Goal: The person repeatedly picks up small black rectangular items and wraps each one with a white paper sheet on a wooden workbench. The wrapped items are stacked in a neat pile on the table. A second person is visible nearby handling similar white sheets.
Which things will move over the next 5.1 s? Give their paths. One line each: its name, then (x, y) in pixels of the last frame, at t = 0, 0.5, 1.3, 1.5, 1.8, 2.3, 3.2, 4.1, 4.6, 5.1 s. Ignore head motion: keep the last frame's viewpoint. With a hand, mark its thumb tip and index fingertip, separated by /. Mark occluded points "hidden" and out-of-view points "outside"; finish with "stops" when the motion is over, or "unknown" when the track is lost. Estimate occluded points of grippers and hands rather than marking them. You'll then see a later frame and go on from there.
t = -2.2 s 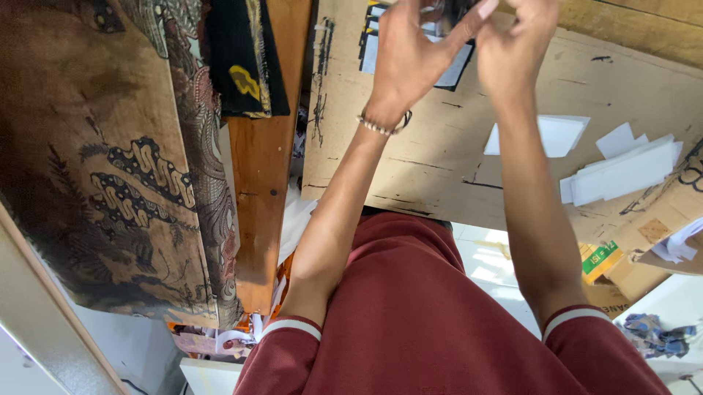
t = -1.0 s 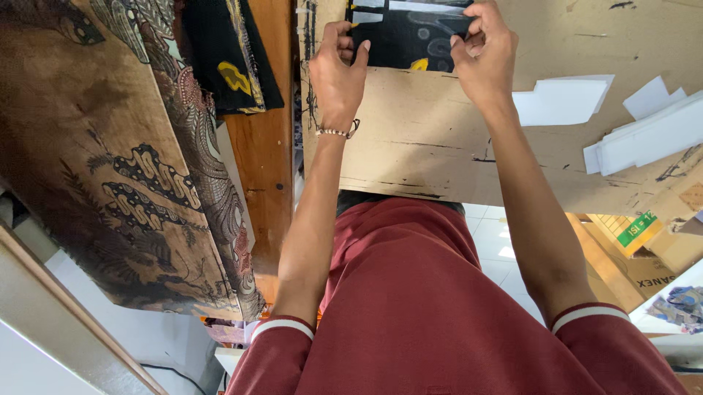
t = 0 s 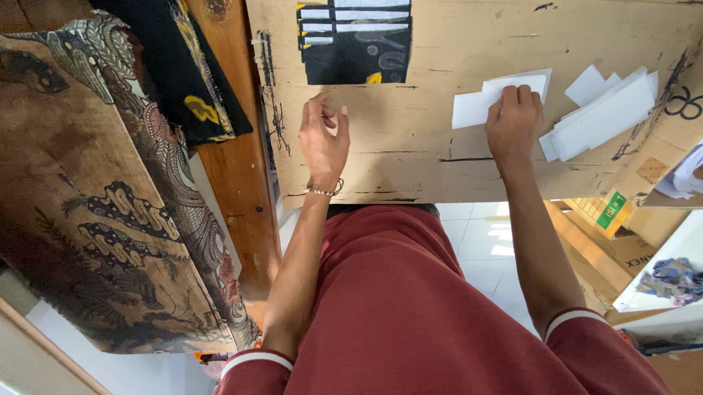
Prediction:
white notched sheet: (497, 101) (536, 105) (355, 99) (339, 87) (335, 52) (330, 56) (345, 40) (345, 40) (345, 40) hidden
black fabric piece with yellow mark: hidden hidden hidden hidden hidden hidden outside (368, 121) (349, 71) (343, 59)
left hand: (344, 109)/(328, 96) (400, 110)/(383, 87) (353, 91)/(361, 89) (309, 82)/(319, 82) (299, 62)/(286, 50) (294, 66)/(274, 56) (283, 72)/(266, 64) (366, 129)/(366, 120) (299, 66)/(289, 68) (301, 60)/(281, 55)
right hand: (501, 101)/(504, 97) (539, 104)/(542, 103) (386, 116)/(381, 96) (368, 87)/(370, 80) (368, 45)/(369, 34) (371, 36)/(371, 16) outside (368, 133)/(355, 89) (367, 58)/(371, 48) (391, 58)/(390, 28)

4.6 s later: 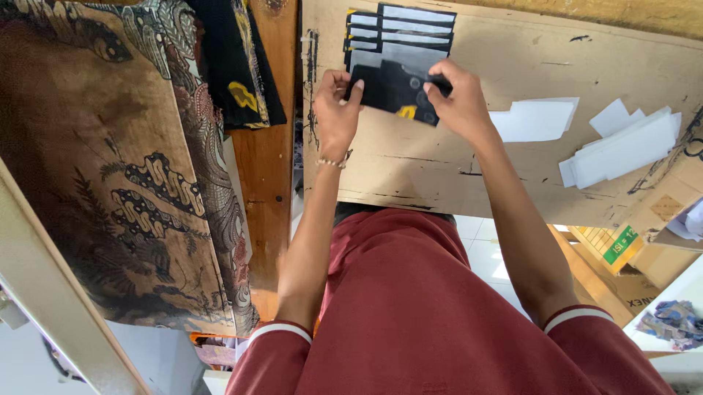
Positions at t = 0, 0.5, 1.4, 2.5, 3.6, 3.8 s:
black fabric piece with yellow mark: (398, 92) (394, 80) (399, 78) stops
white notched sheet: (535, 121) (535, 121) (542, 127) (550, 141) (460, 159) (429, 131)
left hand: (361, 84)/(352, 84) (363, 78)/(345, 71) (404, 109)/(393, 94) (556, 161)/(539, 127) (444, 148)/(457, 144) (407, 128)/(413, 124)
right hand: (427, 85)/(433, 76) (451, 88)/(457, 61) (543, 133)/(551, 131) (556, 160)/(559, 156) (479, 167)/(482, 158) (449, 134)/(459, 130)

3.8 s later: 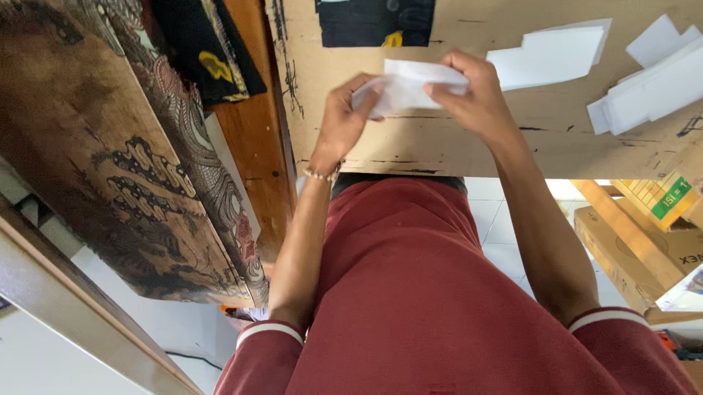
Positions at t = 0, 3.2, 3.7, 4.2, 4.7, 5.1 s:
white notched sheet: (409, 88) (395, 18) stops
black fabric piece with yellow mark: hidden hidden hidden hidden (454, 120) (414, 143)
left hand: (379, 87)/(388, 81) (362, 42)/(349, 31) (318, 77)/(306, 69) (350, 52)/(322, 22) (460, 122)/(463, 109) (403, 128)/(408, 125)

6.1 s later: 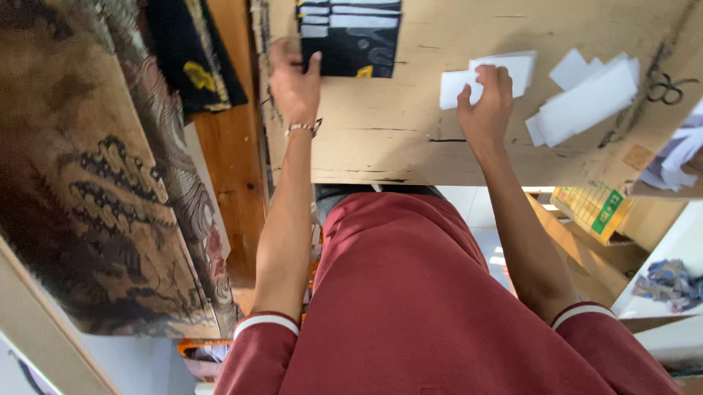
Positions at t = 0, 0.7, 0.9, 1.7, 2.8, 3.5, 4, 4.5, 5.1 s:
white notched sheet: (487, 80) (484, 83) (484, 80) (524, 106) (395, 85) (406, 11) (408, 0) outside outside
left hand: (317, 56)/(287, 39) (385, 133)/(371, 110) (395, 126)/(382, 103) (451, 117)/(437, 90) (380, 84)/(391, 82) (367, 18)/(352, 8) (366, 2)/outside (363, 28)/(342, 21) (390, 88)/(371, 81)
right hand: (468, 88)/(476, 72) (480, 96)/(493, 84) (481, 89)/(486, 82) (526, 110)/(536, 105) (417, 91)/(414, 85) (442, 7)/outside (444, 1)/outside outside outside

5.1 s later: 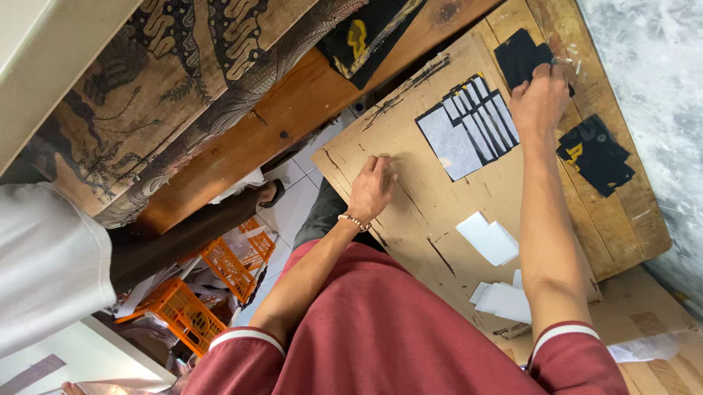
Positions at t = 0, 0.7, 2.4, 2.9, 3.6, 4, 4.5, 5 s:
black fabric piece with yellow mark: (527, 61) (564, 86) (596, 175) (533, 201) (471, 197) (463, 197) (447, 197) (434, 210)
left hand: (394, 177)/(390, 159) (434, 173)/(433, 154) (493, 172)/(487, 163) (501, 173)/(509, 182) (465, 184)/(465, 191) (456, 187)/(457, 194) (432, 178)/(430, 186) (432, 203)/(422, 206)
right hand: (529, 86)/(535, 79) (563, 85)/(563, 81) (625, 181)/(622, 177) (546, 211)/(546, 212) (464, 222)/(469, 219) (460, 223)/(464, 221) (450, 223)/(453, 222) (436, 220)/(450, 191)

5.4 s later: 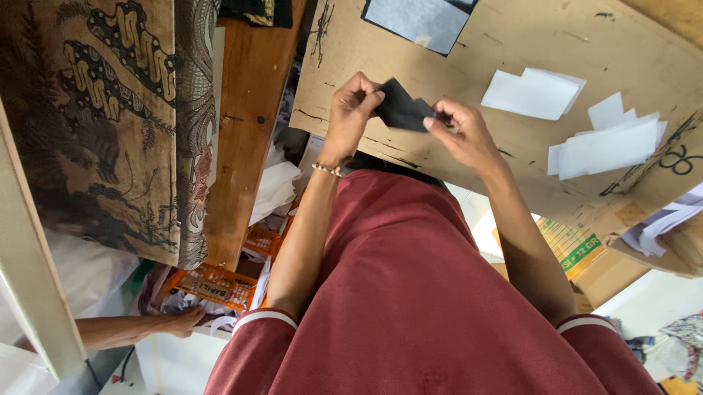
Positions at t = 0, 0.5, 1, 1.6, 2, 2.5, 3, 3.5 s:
black fabric piece with yellow mark: (405, 109) (413, 128) (398, 126) (410, 96) (414, 29) stops
left hand: (384, 93)/(373, 100) (378, 104)/(372, 96) (362, 117)/(362, 110) (365, 88)/(365, 82) (369, 15)/(366, 14) (367, 12)/(363, 9) (368, 13)/(365, 14) (362, 20)/(354, 13)
right hand: (428, 122)/(435, 124) (431, 122)/(436, 126) (420, 144)/(421, 145) (433, 100)/(441, 95) (448, 35)/(460, 22) (458, 27)/(467, 21) (466, 28)/(473, 26) (522, 90)/(533, 80)

